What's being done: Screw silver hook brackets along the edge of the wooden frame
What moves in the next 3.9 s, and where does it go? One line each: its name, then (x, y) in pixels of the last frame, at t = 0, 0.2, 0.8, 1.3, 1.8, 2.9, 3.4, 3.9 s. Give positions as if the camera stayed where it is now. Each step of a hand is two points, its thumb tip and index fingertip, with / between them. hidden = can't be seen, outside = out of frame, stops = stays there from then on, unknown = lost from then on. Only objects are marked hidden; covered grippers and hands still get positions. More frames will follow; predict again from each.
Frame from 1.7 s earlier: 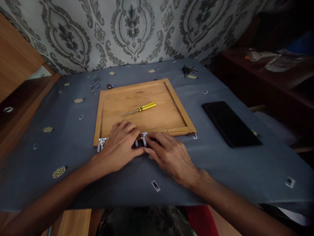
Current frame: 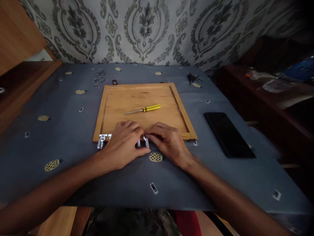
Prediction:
yellow-handled screwdriver: (145, 109) (145, 109) (145, 109) (183, 107) (165, 115) (156, 117) (153, 120) (163, 117)
right hand: (147, 134)/(141, 136) (148, 134)/(143, 135) (157, 111)/(151, 106) (191, 91)/(187, 102) (174, 102)/(175, 108) (155, 116)/(154, 110) (148, 121)/(156, 123) (160, 111)/(168, 117)

